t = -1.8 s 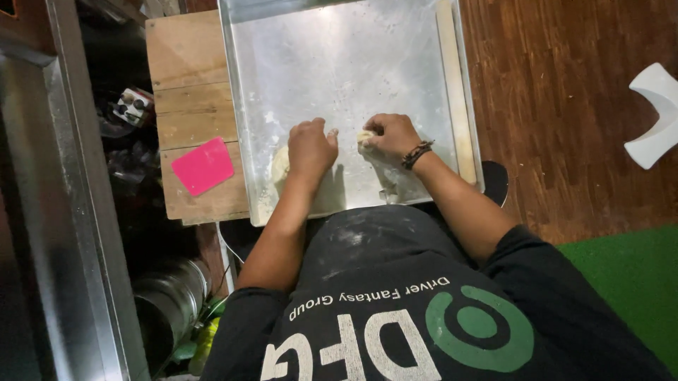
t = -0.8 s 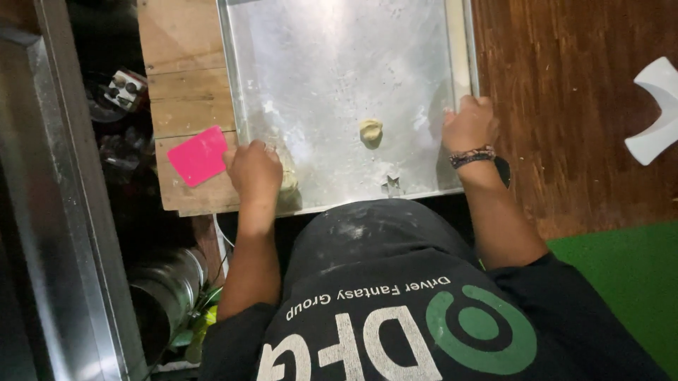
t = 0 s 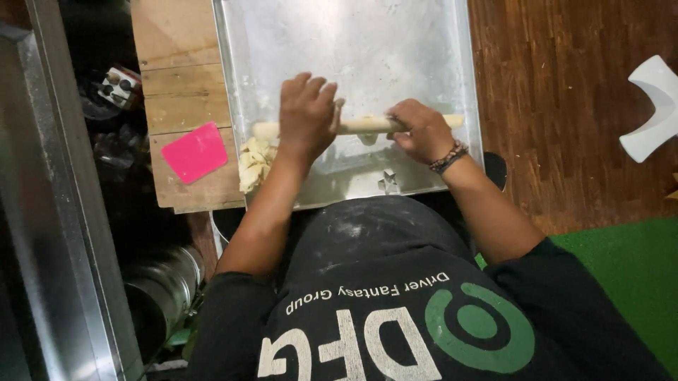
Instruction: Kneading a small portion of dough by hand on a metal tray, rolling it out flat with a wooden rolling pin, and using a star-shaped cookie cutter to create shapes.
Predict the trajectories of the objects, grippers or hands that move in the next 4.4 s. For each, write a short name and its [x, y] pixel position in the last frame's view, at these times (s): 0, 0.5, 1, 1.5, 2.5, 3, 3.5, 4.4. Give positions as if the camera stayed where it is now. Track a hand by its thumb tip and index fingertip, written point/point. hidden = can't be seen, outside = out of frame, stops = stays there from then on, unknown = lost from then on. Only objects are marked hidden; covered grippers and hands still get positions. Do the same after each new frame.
wooden rolling pin: [358, 126] [363, 130] [362, 129] [362, 113] [359, 107] [360, 125] [360, 140] [359, 116]
left hand: [336, 102]/[332, 91] [343, 117]/[339, 110] [351, 105]/[340, 81] [350, 87]/[336, 60] [349, 84]/[336, 61] [351, 110]/[337, 88] [352, 141]/[339, 111] [349, 93]/[337, 68]
right hand: [391, 132]/[391, 115] [390, 117]/[401, 122] [382, 107]/[393, 84] [382, 88]/[389, 62] [380, 82]/[388, 58] [376, 114]/[390, 84] [379, 144]/[388, 113] [379, 92]/[388, 62]

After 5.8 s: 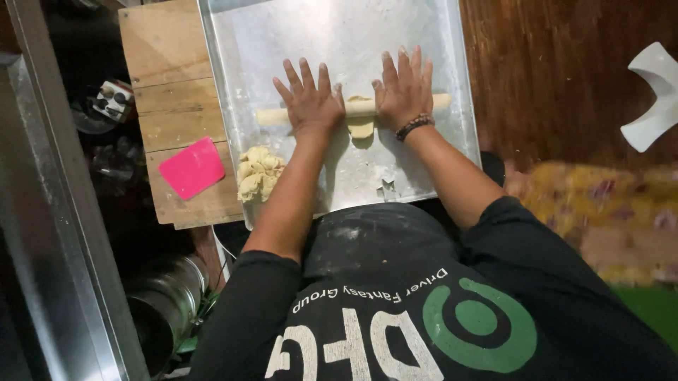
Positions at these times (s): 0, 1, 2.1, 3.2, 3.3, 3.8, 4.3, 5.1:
wooden rolling pin: [354, 109] [356, 148] [351, 113] [357, 141] [357, 142] [355, 139] [350, 121] [345, 103]
left hand: [339, 86]/[322, 63] [350, 166]/[333, 135] [338, 93]/[320, 71] [354, 148]/[332, 118] [354, 149]/[332, 119] [362, 154]/[330, 115] [363, 135]/[328, 81] [317, 81]/[298, 59]
right hand: [376, 83]/[385, 54] [378, 171]/[392, 136] [368, 87]/[375, 59] [368, 146]/[387, 109] [368, 150]/[387, 110] [373, 134]/[382, 108] [365, 83]/[375, 54] [354, 42]/[364, 21]

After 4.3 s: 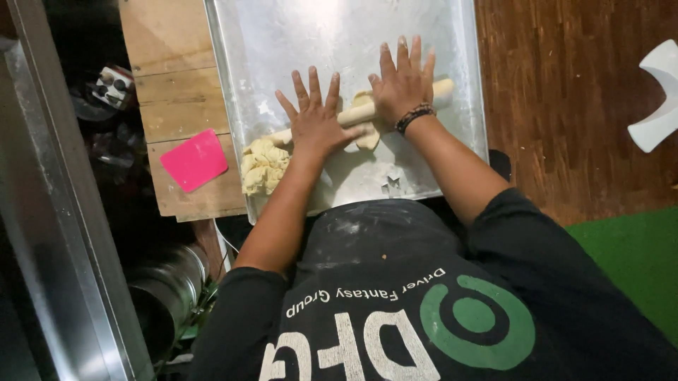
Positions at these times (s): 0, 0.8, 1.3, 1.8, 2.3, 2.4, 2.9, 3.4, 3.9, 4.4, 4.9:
wooden rolling pin: [356, 115] [351, 96] [355, 113] [355, 132] [355, 138] [354, 133] [353, 113] [349, 98] [349, 98] [352, 118] [350, 132]
left hand: [369, 129]/[335, 73] [323, 72]/[304, 49] [337, 100]/[324, 73] [334, 136]/[320, 109] [346, 144]/[316, 117] [346, 135]/[316, 109] [337, 88]/[317, 62] [323, 55]/[300, 37] [330, 67]/[311, 50] [346, 105]/[327, 76] [339, 135]/[327, 107]
right hand: [373, 76]/[384, 45] [363, 32]/[373, 10] [373, 89]/[387, 60] [368, 146]/[388, 109] [372, 152]/[387, 117] [375, 139]/[386, 106] [372, 83]/[385, 49] [365, 38]/[376, 13] [373, 48]/[382, 26] [379, 106]/[395, 73] [377, 156]/[389, 120]

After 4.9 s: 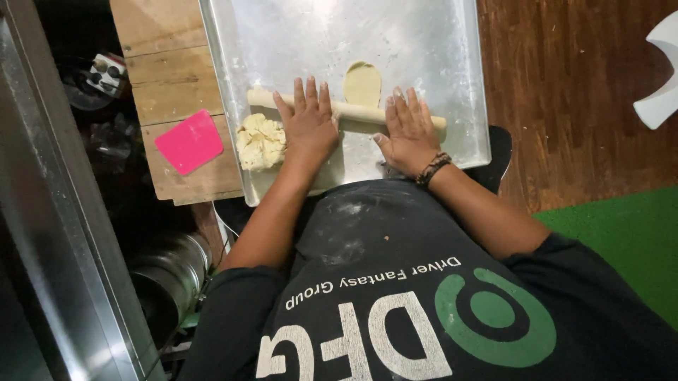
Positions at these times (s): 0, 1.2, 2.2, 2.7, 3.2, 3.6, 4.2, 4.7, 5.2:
wooden rolling pin: [347, 111] [345, 100] [351, 115] [352, 112] [343, 87] [337, 76] [340, 88] [341, 93] [338, 73]
left hand: [337, 114]/[324, 85] [339, 86]/[315, 63] [352, 121]/[327, 91] [346, 109]/[320, 82] [324, 51]/[301, 32] [308, 28]/[290, 12] [329, 48]/[308, 27] [339, 66]/[320, 40] [316, 20]/outside
right hand: [375, 136]/[387, 97] [373, 80]/[379, 43] [366, 133]/[384, 84] [373, 93]/[384, 67] [359, 26]/outside outside [367, 26]/[378, 1] [369, 57]/[385, 26] outside

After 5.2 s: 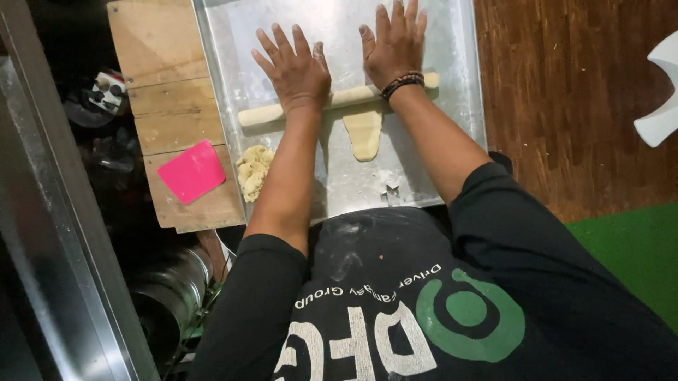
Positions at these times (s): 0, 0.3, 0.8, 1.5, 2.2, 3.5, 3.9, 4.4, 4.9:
wooden rolling pin: [339, 99] [341, 112] [341, 128] [339, 145] [338, 162] [333, 126] [333, 105] [330, 100] [334, 127]
left hand: [317, 49]/[296, 27] [332, 78]/[311, 54] [334, 117]/[323, 78] [350, 124]/[334, 89] [350, 159]/[331, 128] [343, 94]/[324, 62] [333, 54]/[313, 28] [329, 38]/[313, 17] [351, 109]/[328, 79]
right hand: [366, 28]/[380, 9] [372, 65]/[386, 40] [370, 116]/[387, 85] [371, 166]/[381, 130] [382, 199]/[377, 170] [376, 71]/[386, 47] [357, 61]/[375, 26] [360, 40]/[375, 13] [374, 108]/[388, 75]

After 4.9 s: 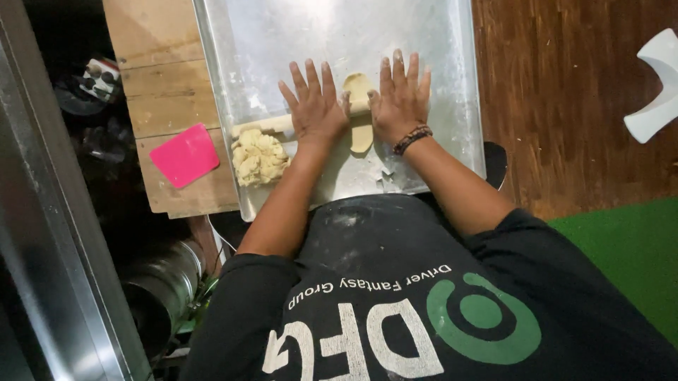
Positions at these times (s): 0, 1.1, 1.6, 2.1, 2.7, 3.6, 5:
wooden rolling pin: [331, 111] [334, 130] [338, 137] [336, 137] [333, 108] [327, 92] [327, 92]
metal star-shaped cookie cutter: [386, 179] [386, 147] [360, 83] [356, 83] [357, 81] [357, 81] hidden
left hand: [347, 93]/[324, 63] [338, 137]/[344, 127] [340, 141]/[347, 131] [339, 141]/[347, 131] [335, 116]/[344, 104] [341, 121]/[339, 74] [321, 120]/[335, 66]
right hand: [371, 91]/[385, 59] [375, 163]/[384, 148] [354, 93]/[367, 79] [349, 90]/[365, 83] [389, 73]/[401, 82] [377, 65]/[383, 38] [371, 60]/[380, 33]

